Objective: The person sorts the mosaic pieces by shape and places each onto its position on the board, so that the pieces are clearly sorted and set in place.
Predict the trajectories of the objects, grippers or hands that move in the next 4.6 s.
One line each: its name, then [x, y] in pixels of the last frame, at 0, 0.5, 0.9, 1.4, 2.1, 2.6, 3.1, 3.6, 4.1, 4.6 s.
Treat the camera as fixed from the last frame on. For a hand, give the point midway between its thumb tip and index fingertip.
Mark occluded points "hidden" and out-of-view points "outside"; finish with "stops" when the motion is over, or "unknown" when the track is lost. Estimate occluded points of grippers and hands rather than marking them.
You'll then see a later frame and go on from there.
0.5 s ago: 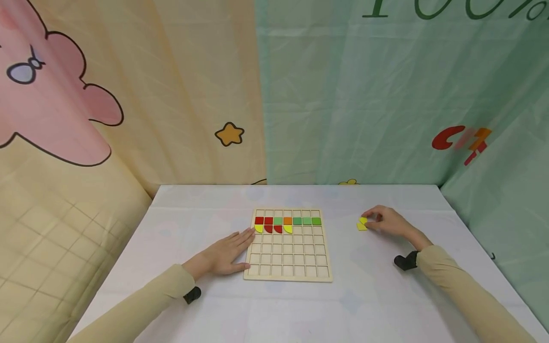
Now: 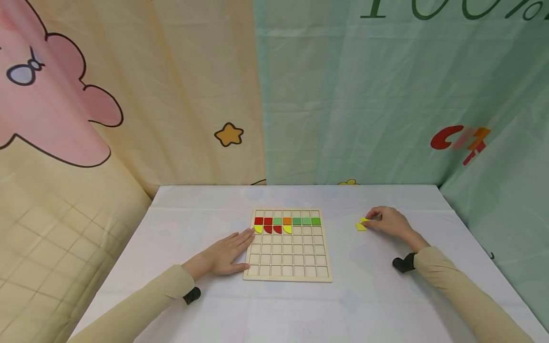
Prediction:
yellow quarter-circle mosaic piece: [364, 221] [364, 222] [364, 224] [366, 223] [366, 223] [364, 221] [358, 224] [348, 229] [338, 231] [326, 229]
right hand: [364, 224] [367, 223] [366, 224] [369, 225] [369, 225] [368, 224] [361, 227] [352, 233] [340, 234] [327, 232]

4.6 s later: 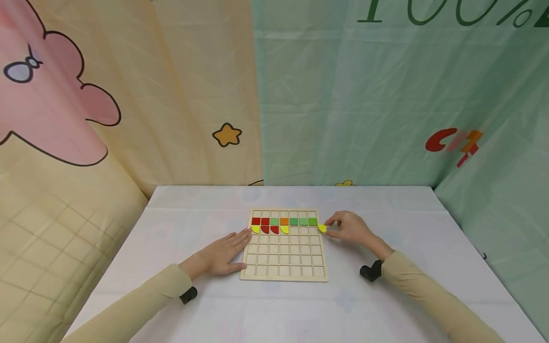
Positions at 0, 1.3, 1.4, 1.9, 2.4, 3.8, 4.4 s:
yellow quarter-circle mosaic piece: [323, 229] [297, 229] stops
right hand: [324, 232] [298, 231] [296, 231] [294, 232] [295, 232] [299, 230] [312, 227]

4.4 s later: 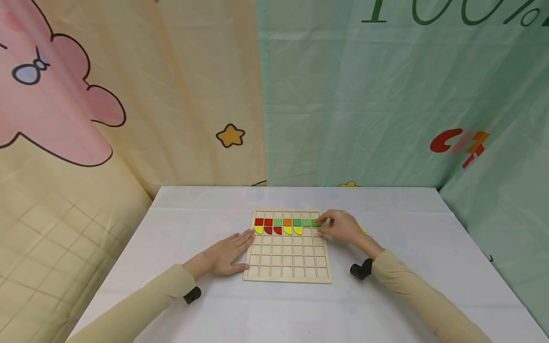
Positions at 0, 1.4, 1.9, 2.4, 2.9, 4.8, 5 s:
right hand: [315, 228] [363, 226] [363, 229] [360, 228] [357, 231] [357, 233] [357, 235]

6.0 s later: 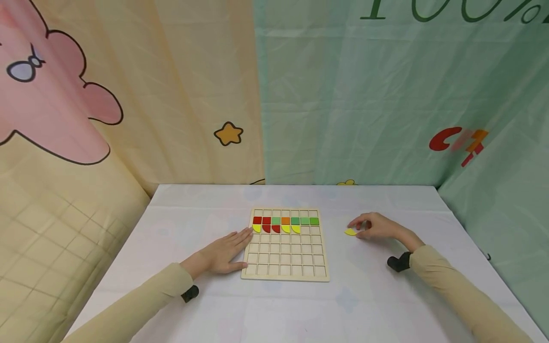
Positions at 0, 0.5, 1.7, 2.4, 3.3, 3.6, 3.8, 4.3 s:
yellow quarter-circle mosaic piece: [351, 232] [351, 230] [336, 227] [318, 226] [306, 228] stops
right hand: [353, 234] [353, 233] [339, 230] [321, 229] [307, 231] stops

